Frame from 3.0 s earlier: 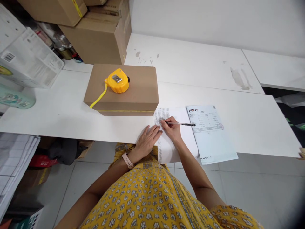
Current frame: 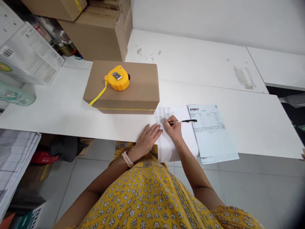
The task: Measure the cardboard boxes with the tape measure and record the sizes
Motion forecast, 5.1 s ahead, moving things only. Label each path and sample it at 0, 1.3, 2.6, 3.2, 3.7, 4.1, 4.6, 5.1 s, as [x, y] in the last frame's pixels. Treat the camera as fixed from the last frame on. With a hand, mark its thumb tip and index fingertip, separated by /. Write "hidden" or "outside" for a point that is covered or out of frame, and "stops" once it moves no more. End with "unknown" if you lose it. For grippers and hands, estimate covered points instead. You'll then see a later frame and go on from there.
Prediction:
black and clear pen: [182, 122] [182, 122] [181, 121] [181, 121] [181, 121] [182, 121] [187, 125] [156, 122]
left hand: [153, 138]/[161, 131] [153, 138]/[161, 131] [153, 137]/[161, 131] [153, 137]/[161, 131] [153, 137]/[161, 131] [153, 137]/[161, 131] [152, 138]/[161, 131] [130, 97]/[122, 79]
right hand: [164, 119]/[168, 124] [164, 120]/[168, 124] [164, 121]/[169, 124] [165, 120]/[169, 123] [165, 120]/[170, 123] [165, 120]/[169, 123] [170, 116]/[172, 119] [174, 118]/[170, 109]

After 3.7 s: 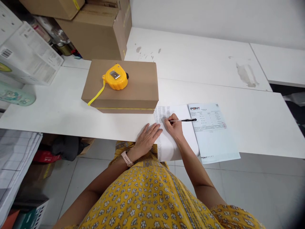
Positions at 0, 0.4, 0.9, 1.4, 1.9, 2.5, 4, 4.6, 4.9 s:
yellow tape measure: [116, 78] [116, 78] [116, 78] [118, 78] [129, 92] [80, 68] [129, 119] [134, 124] [110, 125]
black and clear pen: [182, 120] [182, 121] [187, 125] [155, 123] stops
left hand: [153, 137]/[161, 130] [153, 137]/[161, 130] [152, 138]/[161, 130] [129, 96]/[120, 78] [118, 84]/[124, 76] [61, 56]/[71, 58] [114, 125]/[127, 119] [123, 126]/[134, 122] [100, 133]/[101, 114]
right hand: [165, 119]/[170, 123] [165, 119]/[169, 123] [170, 116]/[172, 118] [174, 118]/[170, 109] [169, 99]/[159, 99] [164, 66]/[167, 81] [128, 49]/[135, 59] [126, 60]/[133, 66] [155, 35]/[150, 53]

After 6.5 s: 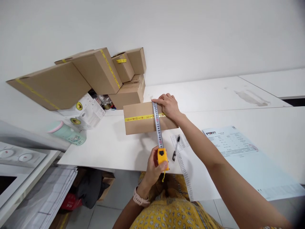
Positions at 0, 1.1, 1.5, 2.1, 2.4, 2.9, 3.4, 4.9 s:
yellow tape measure: [162, 158] [155, 168] [160, 170] [168, 174] [154, 151] [146, 115] stops
small cardboard box with yellow tape: [150, 118] [148, 126] [149, 122] stops
black and clear pen: [176, 148] [176, 148] [176, 148] [176, 148] [176, 148] [183, 149] [206, 149] [204, 145]
left hand: [168, 161]/[163, 149] [161, 175]/[153, 154] unknown
right hand: [162, 101]/[152, 101] [155, 120]/[155, 115] [176, 121]/[168, 116] [173, 163]/[176, 164] [182, 140]/[184, 146] [185, 144]/[180, 141] [196, 140]/[191, 144] [187, 145]/[193, 150]

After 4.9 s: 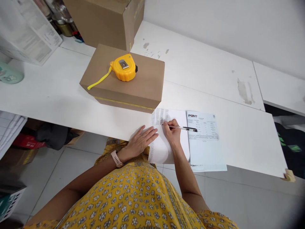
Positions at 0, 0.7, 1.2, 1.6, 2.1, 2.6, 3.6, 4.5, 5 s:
black and clear pen: [182, 128] [182, 128] [183, 128] [183, 128] [183, 128] [183, 128] [183, 128] [184, 128] [183, 137]
right hand: [165, 122]/[168, 127] [164, 121]/[168, 127] [165, 121]/[169, 126] [165, 121]/[169, 127] [165, 121]/[169, 126] [166, 121]/[169, 126] [166, 121]/[170, 126] [167, 121]/[170, 126] [174, 119]/[174, 119]

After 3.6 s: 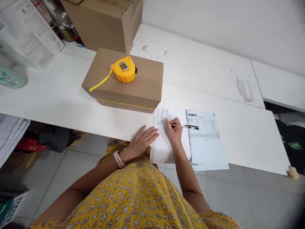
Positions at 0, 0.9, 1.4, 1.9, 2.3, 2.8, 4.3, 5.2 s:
yellow tape measure: [125, 69] [125, 69] [125, 69] [126, 69] [134, 92] [135, 108] [110, 72] [81, 63]
black and clear pen: [183, 126] [184, 126] [183, 132] [154, 128] stops
left hand: [150, 140]/[158, 134] [150, 140]/[159, 135] [148, 142]/[158, 135] [134, 84]/[127, 61] [140, 103]/[136, 78] [135, 121]/[134, 90] [96, 72]/[109, 62] [68, 55]/[79, 58]
right hand: [167, 121]/[171, 126] [168, 121]/[171, 125] [174, 118]/[174, 119] [176, 121]/[173, 113] [180, 116]/[176, 110] [149, 106]/[142, 111] [132, 51]/[136, 75] [162, 70]/[166, 81]

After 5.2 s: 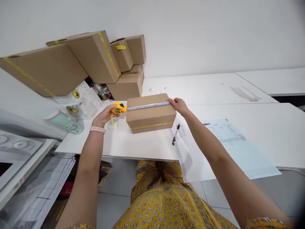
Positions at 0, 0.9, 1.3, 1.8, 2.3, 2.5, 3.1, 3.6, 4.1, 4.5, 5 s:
yellow tape measure: [119, 109] [140, 140] [158, 133] [161, 134] [138, 134] [127, 134] [134, 128] [156, 143] [157, 141] [157, 142] [154, 143]
small cardboard box with yellow tape: [151, 113] [151, 113] [151, 113] [151, 113] [151, 113] [151, 113] [152, 105] stops
left hand: [118, 106]/[121, 106] [142, 144]/[146, 131] [161, 126]/[163, 127] [166, 125]/[166, 127] [148, 133]/[138, 128] [134, 132]/[125, 130] [143, 127]/[135, 120] [163, 143]/[159, 135] [164, 142]/[159, 135] [164, 144]/[158, 135] [160, 146]/[157, 136]
right hand: [169, 99]/[173, 105] [164, 86]/[167, 93] [150, 91]/[154, 96] [150, 93]/[154, 96] [169, 84]/[167, 91] [180, 98]/[176, 105] [167, 86]/[168, 92] [165, 90]/[158, 89] [161, 92]/[152, 89] stops

